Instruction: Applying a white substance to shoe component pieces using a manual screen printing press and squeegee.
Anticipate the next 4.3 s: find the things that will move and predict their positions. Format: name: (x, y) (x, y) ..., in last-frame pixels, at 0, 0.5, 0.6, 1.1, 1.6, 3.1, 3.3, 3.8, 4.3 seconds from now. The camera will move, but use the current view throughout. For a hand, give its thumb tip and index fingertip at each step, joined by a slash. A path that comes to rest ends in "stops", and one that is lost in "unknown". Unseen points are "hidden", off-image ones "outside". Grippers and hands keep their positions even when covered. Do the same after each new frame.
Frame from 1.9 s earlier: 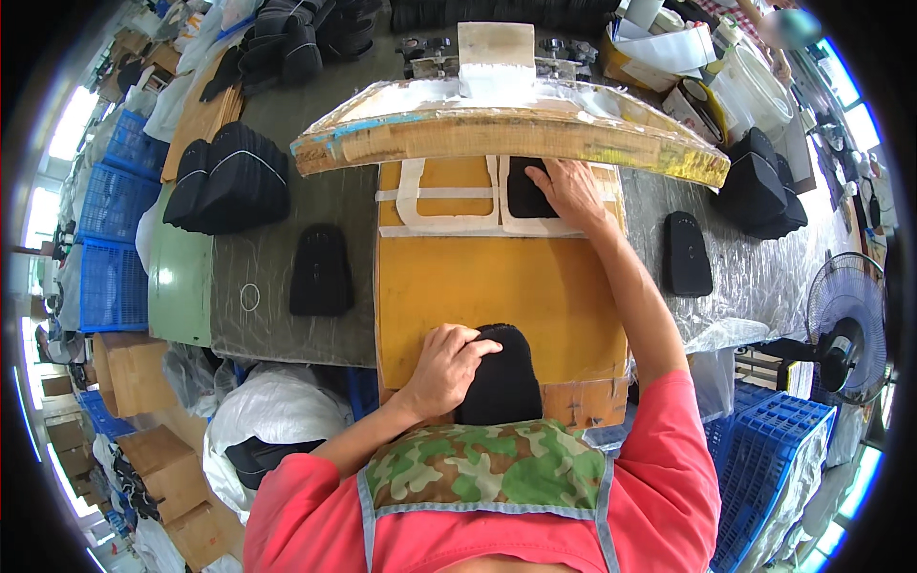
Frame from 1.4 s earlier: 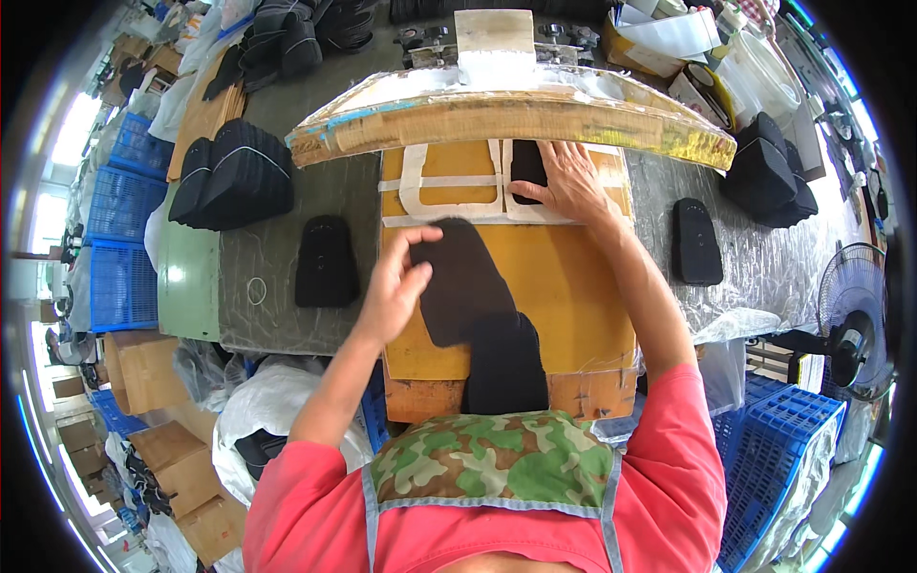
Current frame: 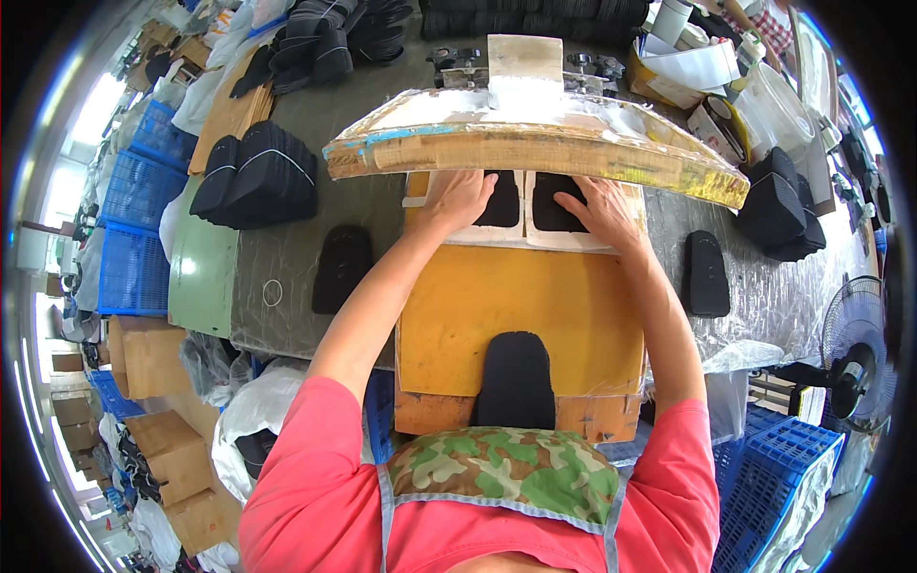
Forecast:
wooden screen printing frame: (534, 133) (534, 133) (534, 133) (534, 133) (540, 161) (511, 182) (518, 184) stops
wooden squeegee: (524, 67) (524, 67) (524, 67) (524, 67) (524, 67) (477, 148) (564, 154) (571, 174) (571, 176)
left hand: (493, 177)/(482, 155) (496, 183)/(487, 148) (499, 185)/(491, 149) (452, 181)/(440, 148) (355, 212)/(385, 178) (422, 254)/(427, 252) (416, 257)/(422, 256) stops
right hand: (555, 197)/(569, 162) (557, 196)/(567, 162) (555, 200)/(567, 160) (554, 204)/(569, 164) (675, 179)/(674, 165) (520, 144)/(508, 134) (591, 158)/(576, 145) (599, 179)/(589, 165) (608, 173)/(597, 162)

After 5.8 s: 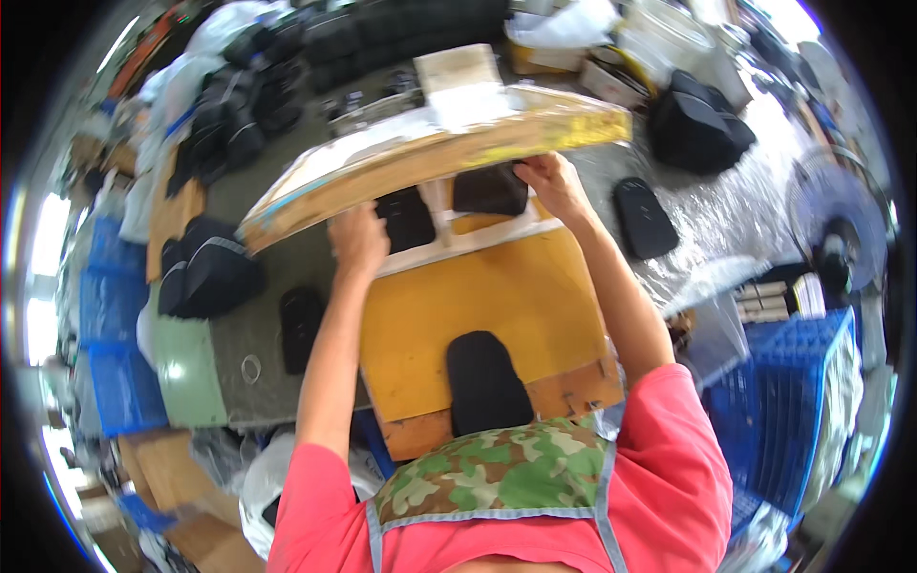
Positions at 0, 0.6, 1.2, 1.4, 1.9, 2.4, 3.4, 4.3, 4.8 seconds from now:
black fabric shoe piece: (490, 188) (641, 216) (643, 202) (643, 213) stops
black fabric shoe piece: (403, 219) (349, 241) (283, 332) (293, 333) (293, 329) (293, 340) (273, 328) stops
black fabric shoe piece: (486, 381) (486, 381) (486, 381) (486, 381) (486, 381) (482, 380) (487, 242) (475, 201) (473, 201)
black fabric shoe piece: hidden hidden hidden hidden hidden hidden (482, 382) (481, 383) (453, 378)
left hand: (376, 219)/(370, 206) (319, 245)/(317, 241) (274, 331)/(276, 325) (286, 330)/(287, 324) (292, 333)/(285, 321) (324, 298)/(311, 282) (459, 379)/(453, 344) (459, 390)/(466, 356) (433, 383)/(420, 345)
right hand: (524, 171)/(526, 157) (662, 206)/(661, 188) (639, 233)/(664, 188) (624, 240)/(644, 187) (507, 367)/(483, 319) (500, 369)/(486, 329) (498, 213)/(500, 201) (452, 198)/(450, 171) (445, 205)/(449, 164)

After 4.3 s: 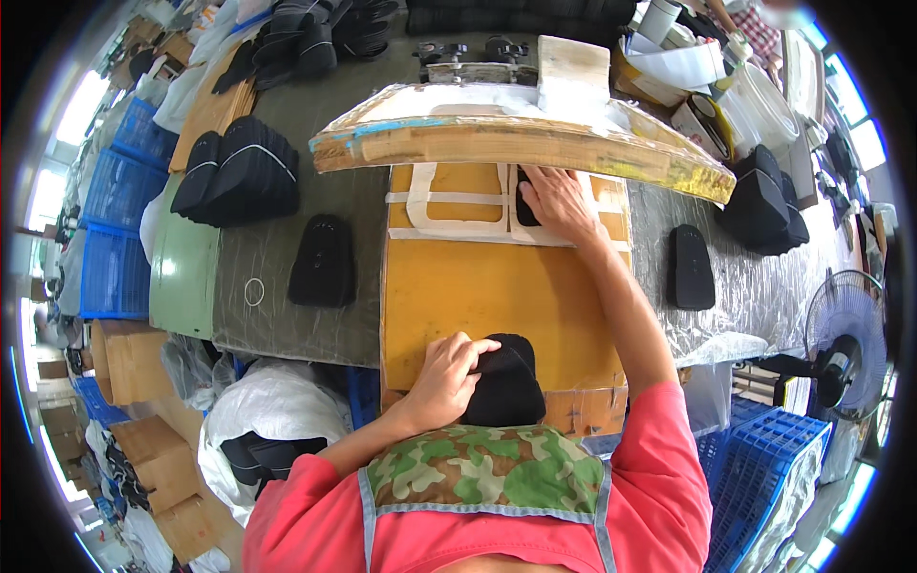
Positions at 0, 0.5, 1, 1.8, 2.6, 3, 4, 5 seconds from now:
wooden screen printing frame: (521, 129) (521, 129) (521, 129) (521, 129) (521, 129) (521, 129) (539, 137) (505, 178)
wooden squeegee: (573, 72) (573, 72) (573, 72) (573, 72) (573, 72) (573, 72) (573, 72) (541, 134)
black fabric shoe piece: (503, 380) (487, 371) (435, 263) (474, 190) (476, 192) (465, 191) stops
left hand: (474, 378)/(495, 348) (457, 367)/(458, 326) (412, 236)/(417, 210) (484, 178)/(460, 146) (481, 181)/(470, 143) (486, 185)/(477, 144) (326, 148)/(344, 110) (402, 261)/(403, 255)
right hand: (523, 185)/(528, 158) (514, 189)/(530, 151) (514, 201)/(542, 150) (518, 190)/(538, 148) (533, 188)/(544, 154) (527, 193)/(543, 148) (578, 184)/(593, 161) (562, 147)/(555, 139)

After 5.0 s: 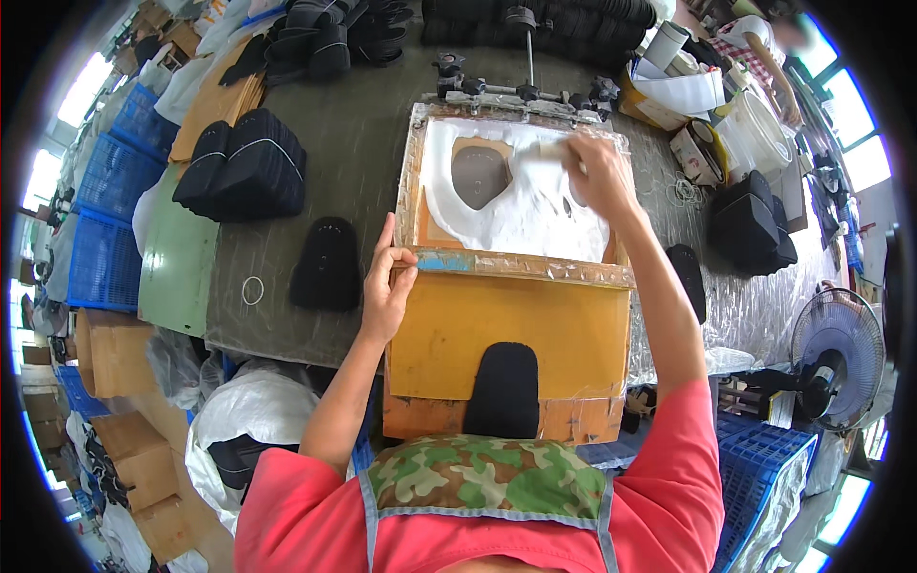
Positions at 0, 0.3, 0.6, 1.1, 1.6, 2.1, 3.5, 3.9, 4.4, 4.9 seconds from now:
wooden screen printing frame: (516, 193) (504, 191) (519, 189) (523, 190) (524, 146) (532, 146) (511, 189) (525, 144) (541, 148) (541, 148)
wooden squeegee: (549, 153) (543, 220) (491, 124) (535, 114) (527, 87) (527, 87) (533, 111) (536, 86) stops
black fabric shoe piece: (551, 211) (551, 211) (551, 211) (551, 211) (551, 211) (551, 211) (551, 211) (551, 211) (562, 217) (692, 280)
left hand: (408, 270)/(409, 263) (403, 272)/(405, 267) (417, 266)/(418, 261) (416, 266)/(416, 259) (355, 156)/(363, 125) (317, 161)/(343, 118) (397, 259)/(408, 248) (350, 152)/(363, 117) (455, 183)/(451, 168) (449, 176)/(444, 159)
right hand: (567, 167)/(561, 158) (563, 214)/(554, 202) (509, 139)/(499, 129) (551, 115)/(545, 103) (624, 278)/(604, 256) (570, 280)/(549, 266) (576, 95)/(570, 72) (706, 189)/(705, 178) (572, 193)/(582, 174) (706, 273)/(714, 257)

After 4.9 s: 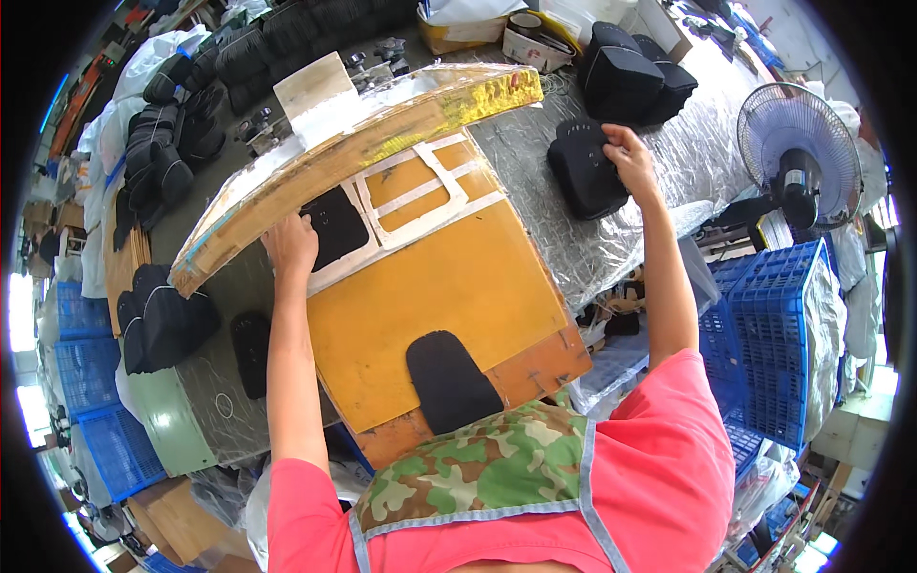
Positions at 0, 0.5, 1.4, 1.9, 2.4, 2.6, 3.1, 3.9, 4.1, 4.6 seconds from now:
black fabric shoe piece: (589, 163) (573, 173) (569, 176) (569, 176) (569, 176) (569, 176) (569, 176) hidden hidden hidden
black fabric shoe piece: (331, 228) (235, 328) (264, 346) (257, 353) stops
black fabric shoe piece: (450, 381) (450, 381) (444, 382) (433, 305) (402, 194) (404, 193) (395, 197) (384, 204) stops
left hand: (306, 218)/(294, 207) (221, 328)/(208, 314) (248, 353)/(240, 341) (245, 356)/(217, 335) (387, 294)/(390, 263) (398, 257)/(392, 223) (399, 260)/(392, 226) (344, 478)/(324, 465) (369, 569)/(358, 564) (331, 557)/(312, 552)
right hand: (603, 148)/(602, 128) (587, 155)/(592, 135) (461, 359)/(430, 321) (439, 260)/(425, 241) (397, 142)/(394, 128) (394, 167)/(391, 148) (379, 189)/(383, 166) (383, 193)/(350, 161) (351, 208)/(322, 183) (300, 513)/(276, 504)

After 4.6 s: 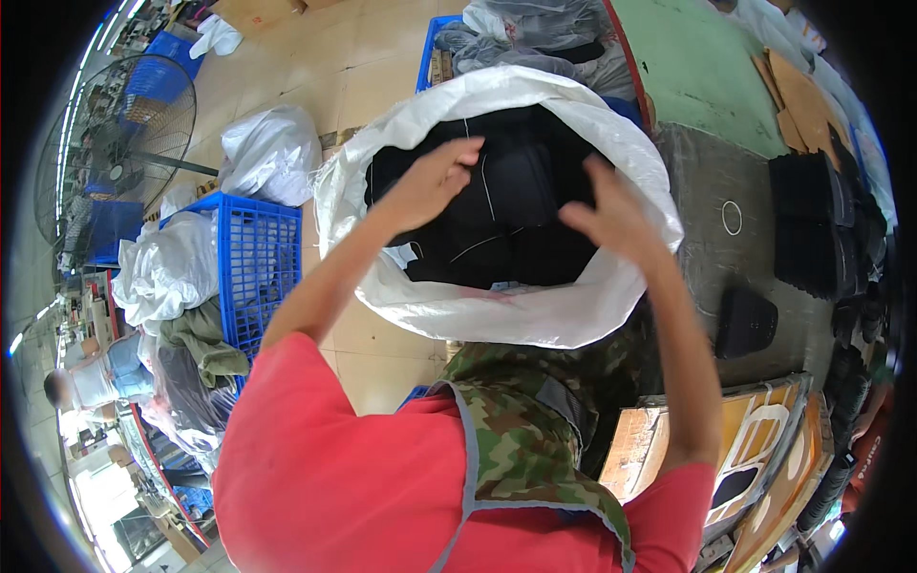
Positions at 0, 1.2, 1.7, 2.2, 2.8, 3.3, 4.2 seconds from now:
white woven sack: (494, 205) (494, 205) (494, 205) (494, 205) (478, 203) (473, 198) (470, 206)
left hand: (460, 175)/(474, 145) (419, 214)/(444, 203) (133, 448)/(119, 428) (138, 446)/(119, 441) (339, 228)/(345, 210) (379, 142)/(385, 120) (383, 122)/(396, 137)
right hand: (580, 212)/(594, 169) (541, 215)/(566, 159) (540, 215)/(568, 163) (520, 201)/(550, 151) (509, 188)/(541, 131) (418, 257)/(421, 232) (436, 205)/(434, 233)

